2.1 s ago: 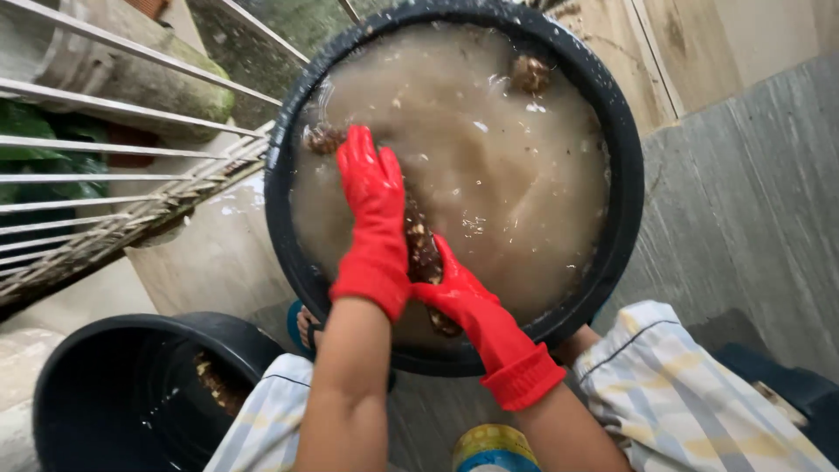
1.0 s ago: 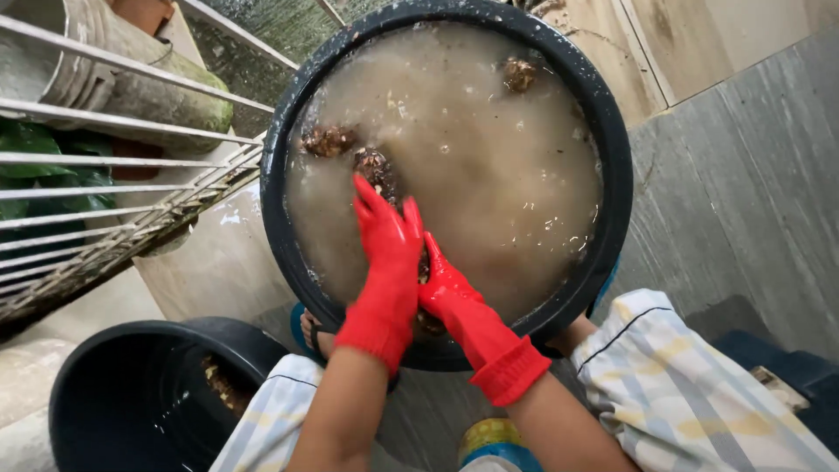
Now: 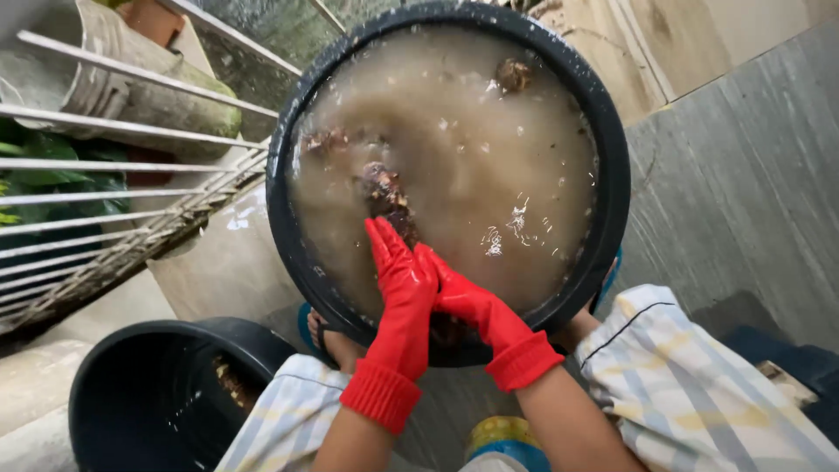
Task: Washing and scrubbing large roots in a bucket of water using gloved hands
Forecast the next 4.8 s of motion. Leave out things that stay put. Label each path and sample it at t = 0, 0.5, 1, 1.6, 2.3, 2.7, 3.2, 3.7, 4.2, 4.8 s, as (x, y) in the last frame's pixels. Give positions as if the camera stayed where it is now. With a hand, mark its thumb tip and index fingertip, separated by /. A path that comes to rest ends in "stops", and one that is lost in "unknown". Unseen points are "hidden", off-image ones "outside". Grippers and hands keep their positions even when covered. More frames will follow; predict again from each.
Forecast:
thick dark brown root: (408, 243) (419, 260) (412, 263) (432, 257) (428, 242) (427, 270) (420, 277) (409, 222) (433, 214) (431, 206)
left hand: (418, 248)/(381, 219) (402, 172)/(368, 157) (397, 228)/(375, 207) (408, 169)/(366, 162) (400, 221)/(407, 221) (406, 193)/(367, 180) (369, 191)/(371, 186) (415, 232)/(392, 227) (470, 268)/(413, 228) (472, 261)/(423, 217)
right hand: (413, 308)/(422, 245) (393, 298)/(411, 246) (395, 290)/(397, 252) (424, 240)/(413, 260) (420, 239)/(422, 238) (420, 249)/(420, 238) (441, 262)/(416, 286) (415, 241)/(423, 213) (474, 218)/(480, 194) (430, 231)/(449, 194)

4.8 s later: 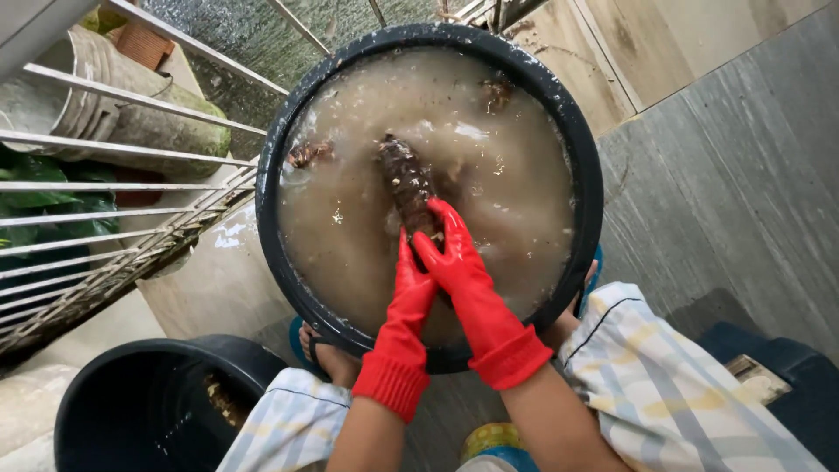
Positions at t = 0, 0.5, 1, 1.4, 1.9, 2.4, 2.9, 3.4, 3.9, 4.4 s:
thick dark brown root: (418, 212) (423, 246) (330, 256) (148, 415) (239, 415) (227, 405) stops
tapered brown root with pale spots: hidden hidden hidden hidden hidden (390, 283) (361, 254) (405, 244) (419, 238) (426, 220)
left hand: (459, 263)/(411, 223) (401, 324)/(387, 243) (283, 337)/(285, 269) (176, 466)/(120, 448) (237, 455)/(215, 451) (132, 351)/(105, 320) (374, 263)/(350, 243) (411, 222)/(369, 193) (392, 178)/(377, 178) (439, 230)/(416, 203)
right hand: (417, 235)/(434, 199) (459, 160)/(453, 164) (436, 196)/(425, 169) (458, 192)/(447, 175) (465, 269)/(444, 225) (409, 329)/(414, 264) (347, 280)/(366, 248) (416, 228)/(399, 241) (408, 246)/(421, 226) (445, 249)/(437, 245)

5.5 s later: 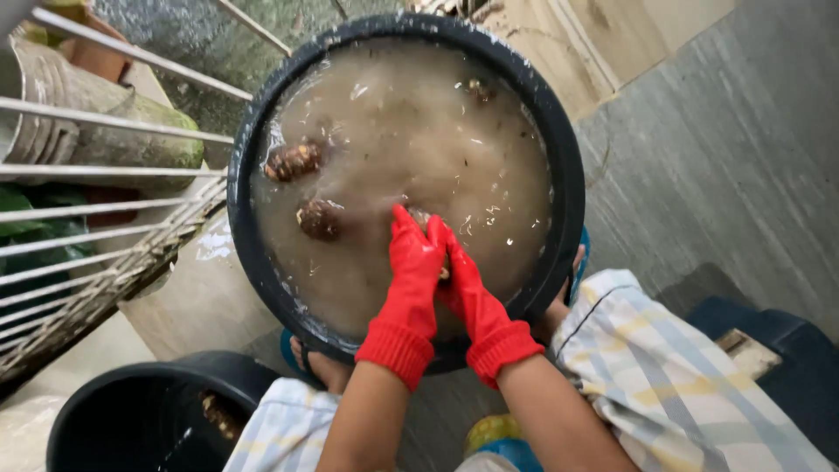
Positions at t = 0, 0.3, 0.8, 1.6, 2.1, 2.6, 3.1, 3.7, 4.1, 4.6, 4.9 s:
tapered brown root with pale spots: (426, 233) (431, 239) (428, 234) (425, 234) (441, 237) (403, 230) (383, 246) (424, 279) (416, 247) (412, 255) (413, 257)
left hand: (439, 219)/(396, 203) (420, 183)/(399, 194) (427, 272)/(415, 253) (435, 248)/(412, 224) (445, 184)/(414, 196) (384, 208)/(375, 211) (318, 195)/(319, 197) (446, 312)/(424, 300) (410, 279)/(393, 277) (416, 301)/(398, 266) (429, 300)/(421, 286)
right hand: (444, 225)/(425, 236) (443, 226)/(423, 239) (440, 221)/(426, 242) (444, 226)/(423, 236) (454, 212)/(429, 227) (432, 245)/(445, 230) (444, 223)/(431, 230) (406, 229)/(435, 207) (436, 238)/(442, 214) (416, 205)/(415, 203) (434, 181)/(409, 185)

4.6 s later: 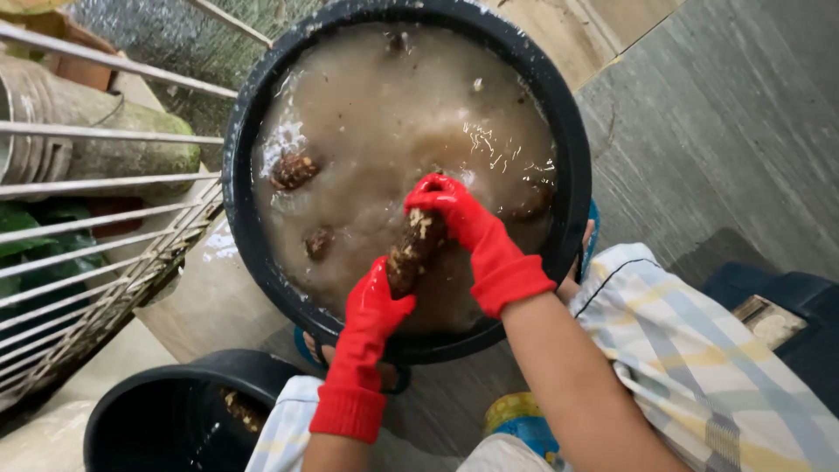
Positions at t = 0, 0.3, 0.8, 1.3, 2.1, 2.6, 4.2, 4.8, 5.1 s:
tapered brown root with pale spots: (412, 252) (412, 255) (402, 207) (414, 215) (406, 231) (403, 226) outside hidden hidden
left hand: (418, 300)/(397, 266) (429, 300)/(420, 286) (401, 244)/(384, 232) (414, 288)/(389, 236) (408, 246)/(416, 259) (405, 261)/(382, 259) (207, 467)/outside (300, 290)/(291, 269) (394, 246)/(393, 231)
right hand: (409, 204)/(408, 201) (425, 179)/(400, 185) (391, 225)/(420, 208) (383, 208)/(421, 195) (416, 178)/(386, 193) (418, 242)/(428, 241) (454, 231)/(452, 201) (421, 287)/(450, 249) (410, 273)/(434, 229)

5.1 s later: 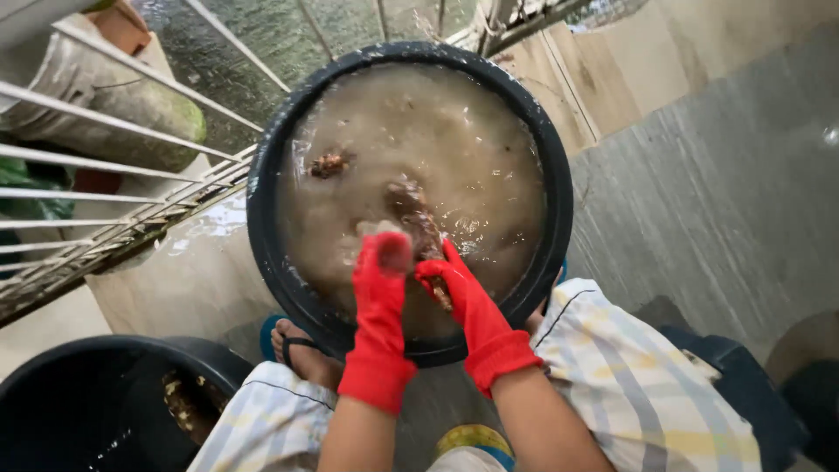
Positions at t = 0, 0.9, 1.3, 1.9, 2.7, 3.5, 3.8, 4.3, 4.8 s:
club-shaped reddish-brown root: (422, 236) (408, 245) (400, 232) (401, 248) (422, 252) (396, 260) (387, 264) (380, 265) (374, 266)
left hand: (402, 241)/(403, 228) (347, 178)/(368, 179) (390, 199)/(337, 208) (381, 206)/(381, 193) (424, 208)/(411, 207) (388, 223)/(383, 224) (379, 227)/(375, 216) (381, 222)/(380, 223) (372, 224)/(363, 229)
right hand: (414, 266)/(436, 236) (404, 277)/(411, 252) (407, 264)/(412, 213) (405, 288)/(417, 230) (410, 286)/(433, 231) (389, 283)/(392, 288) (384, 298)/(394, 279) (388, 309)/(402, 292) (393, 313)/(404, 295)

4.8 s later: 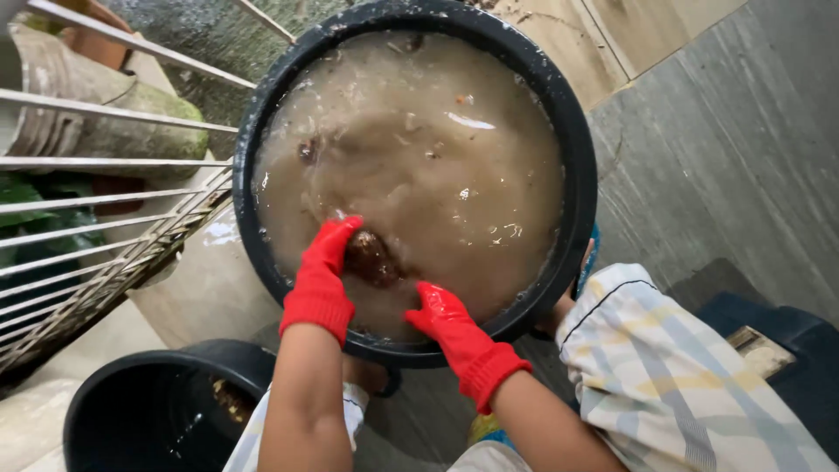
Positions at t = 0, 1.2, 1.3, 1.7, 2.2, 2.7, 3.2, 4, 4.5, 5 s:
club-shaped reddish-brown root: (378, 265) (375, 269) (378, 259) (404, 263) (407, 242) (418, 256) (400, 244) (240, 256) outside hidden
left hand: (367, 223)/(362, 225) (355, 208)/(338, 213) (347, 207)/(331, 221) (427, 260)/(405, 268) (425, 293)/(409, 290) (430, 294)/(425, 296) (440, 268)/(421, 270) (231, 317)/(186, 278) outside unknown
right hand: (404, 312)/(416, 288) (400, 304)/(417, 299) (407, 299)/(421, 283) (419, 275)/(419, 273) (383, 256)/(405, 233) (409, 245)/(391, 256) (411, 264)/(422, 261) (460, 246)/(482, 199) (457, 252)/(456, 216) (461, 252)/(495, 226)

